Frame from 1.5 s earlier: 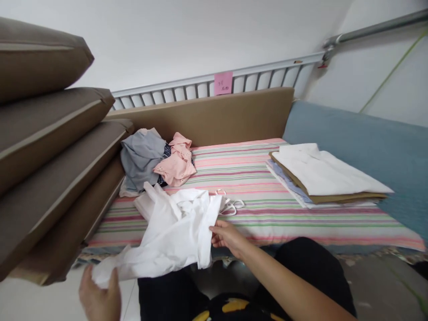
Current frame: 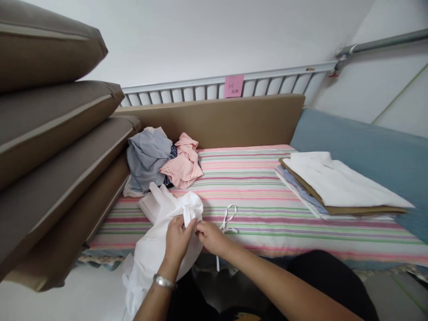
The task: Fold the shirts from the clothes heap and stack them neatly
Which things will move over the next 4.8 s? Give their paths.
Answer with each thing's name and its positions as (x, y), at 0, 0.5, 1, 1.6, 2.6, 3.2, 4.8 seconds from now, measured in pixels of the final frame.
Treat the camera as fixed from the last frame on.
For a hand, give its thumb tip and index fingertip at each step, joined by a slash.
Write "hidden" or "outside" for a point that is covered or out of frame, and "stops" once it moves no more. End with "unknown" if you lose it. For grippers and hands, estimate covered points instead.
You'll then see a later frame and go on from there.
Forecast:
white collared shirt with neck ties: (164, 236) (174, 240) (178, 235) (186, 250) (184, 256) (189, 254) (273, 203)
left hand: (194, 220)/(193, 224) (165, 236)/(166, 229) (149, 232)/(151, 229) (192, 279)/(195, 267) (147, 255)/(151, 252) (143, 251)/(143, 252) (180, 85)/(165, 92)
right hand: (198, 233)/(195, 240) (189, 212)/(172, 203) (202, 189)/(212, 196) (234, 247)/(235, 249) (216, 229)/(219, 230) (231, 223)/(233, 226) (366, 59)/(355, 76)

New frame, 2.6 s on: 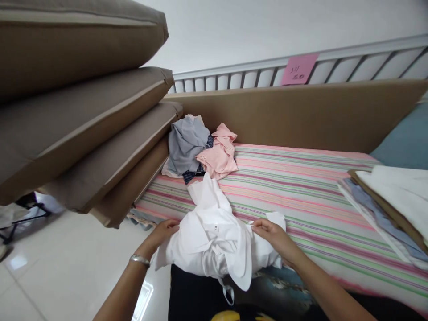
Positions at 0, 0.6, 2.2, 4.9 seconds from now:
white collared shirt with neck ties: (213, 239) (221, 239) (364, 218) (264, 202)
left hand: (179, 227)/(182, 226) (179, 222)/(178, 223) (260, 57)/(234, 69) (210, 184)/(208, 185)
right hand: (251, 225)/(252, 228) (274, 225)/(274, 228) outside (291, 216)/(285, 204)

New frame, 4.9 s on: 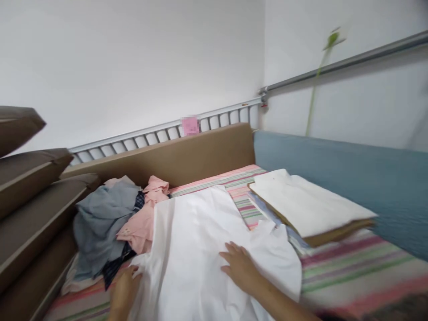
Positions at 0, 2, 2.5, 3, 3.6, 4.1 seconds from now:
white collared shirt with neck ties: (204, 259) (200, 242) (203, 239) (202, 237) (203, 240) (205, 264)
left hand: (141, 271)/(141, 271) (158, 209)/(159, 200) (163, 203)/(161, 197) unknown
right hand: (226, 267)/(219, 252) (226, 258)/(217, 248) (228, 259)/(217, 249) (226, 259)/(217, 248) (222, 256)/(215, 245) (233, 245)/(234, 233)

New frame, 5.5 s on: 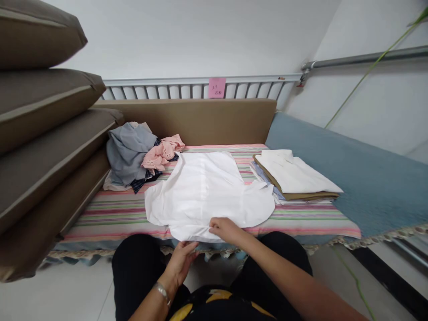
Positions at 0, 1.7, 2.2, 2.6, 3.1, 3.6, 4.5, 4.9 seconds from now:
white collared shirt with neck ties: (206, 194) (208, 186) (209, 185) (210, 185) (209, 187) (207, 192) (203, 190) (202, 190)
left hand: (198, 241)/(194, 237) (222, 200)/(219, 209) (220, 203)/(219, 208) (217, 203)/(217, 208) (223, 216)/(220, 222) (206, 254)/(209, 249) (172, 215)/(171, 218) (171, 218)/(172, 218)
right hand: (210, 231)/(210, 232) (238, 209)/(235, 205) (230, 214)/(230, 216) (229, 220)/(226, 216) (231, 223)/(230, 222) (210, 253)/(201, 253) (178, 224)/(180, 221) (182, 227)/(185, 231)

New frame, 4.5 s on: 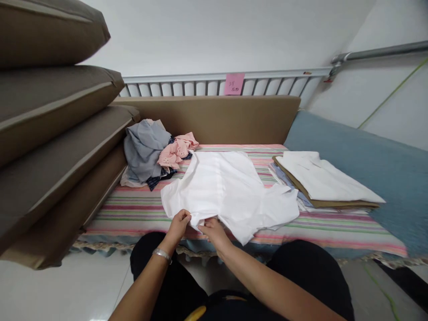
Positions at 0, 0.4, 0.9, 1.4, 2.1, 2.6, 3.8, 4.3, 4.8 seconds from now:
left hand: (191, 216)/(189, 219) (189, 218)/(190, 218) (186, 222)/(188, 221) (186, 216)/(187, 216) (201, 237)/(188, 217) (195, 232)/(196, 214) (203, 236)/(200, 237) (201, 225)/(204, 216) (203, 223)/(204, 209)
right hand: (197, 226)/(198, 222) (201, 229)/(204, 232) (202, 225)/(203, 229) (202, 225)/(201, 227) (207, 238)/(202, 240) (227, 244)/(220, 234) (239, 243)/(227, 229) (226, 220)/(223, 207) (231, 220)/(229, 207)

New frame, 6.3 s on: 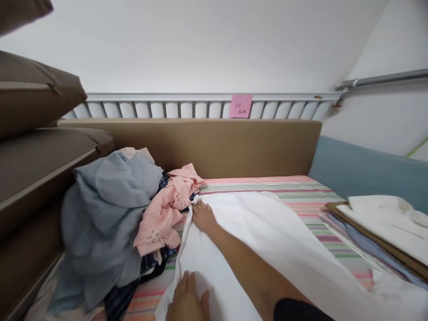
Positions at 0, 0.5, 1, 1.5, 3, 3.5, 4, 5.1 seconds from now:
white collared shirt with neck ties: (257, 263) (252, 261) (250, 267) (247, 268) (254, 270) (249, 270) (255, 290) outside
right hand: (193, 213)/(192, 206) (193, 200)/(193, 195) (199, 202)/(196, 197) (194, 195)/(194, 195) (214, 212)/(212, 202) (256, 215)/(254, 206) (261, 202)/(263, 195) outside

